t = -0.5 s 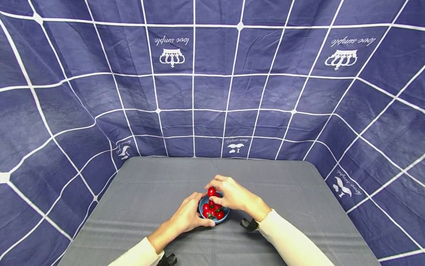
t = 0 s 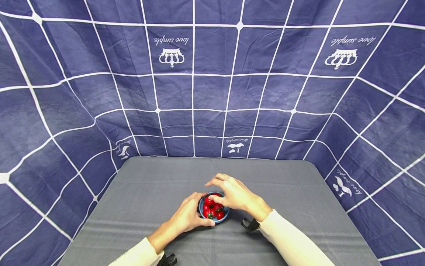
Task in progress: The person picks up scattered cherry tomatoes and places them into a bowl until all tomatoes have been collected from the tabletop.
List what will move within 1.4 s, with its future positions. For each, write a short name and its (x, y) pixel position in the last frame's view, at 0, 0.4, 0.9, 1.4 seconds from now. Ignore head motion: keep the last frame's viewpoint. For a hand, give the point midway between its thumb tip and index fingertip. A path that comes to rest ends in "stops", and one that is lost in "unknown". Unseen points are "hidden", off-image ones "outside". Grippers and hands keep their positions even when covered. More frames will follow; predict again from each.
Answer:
right hand: (205, 195) (207, 194) (213, 194) (223, 196)

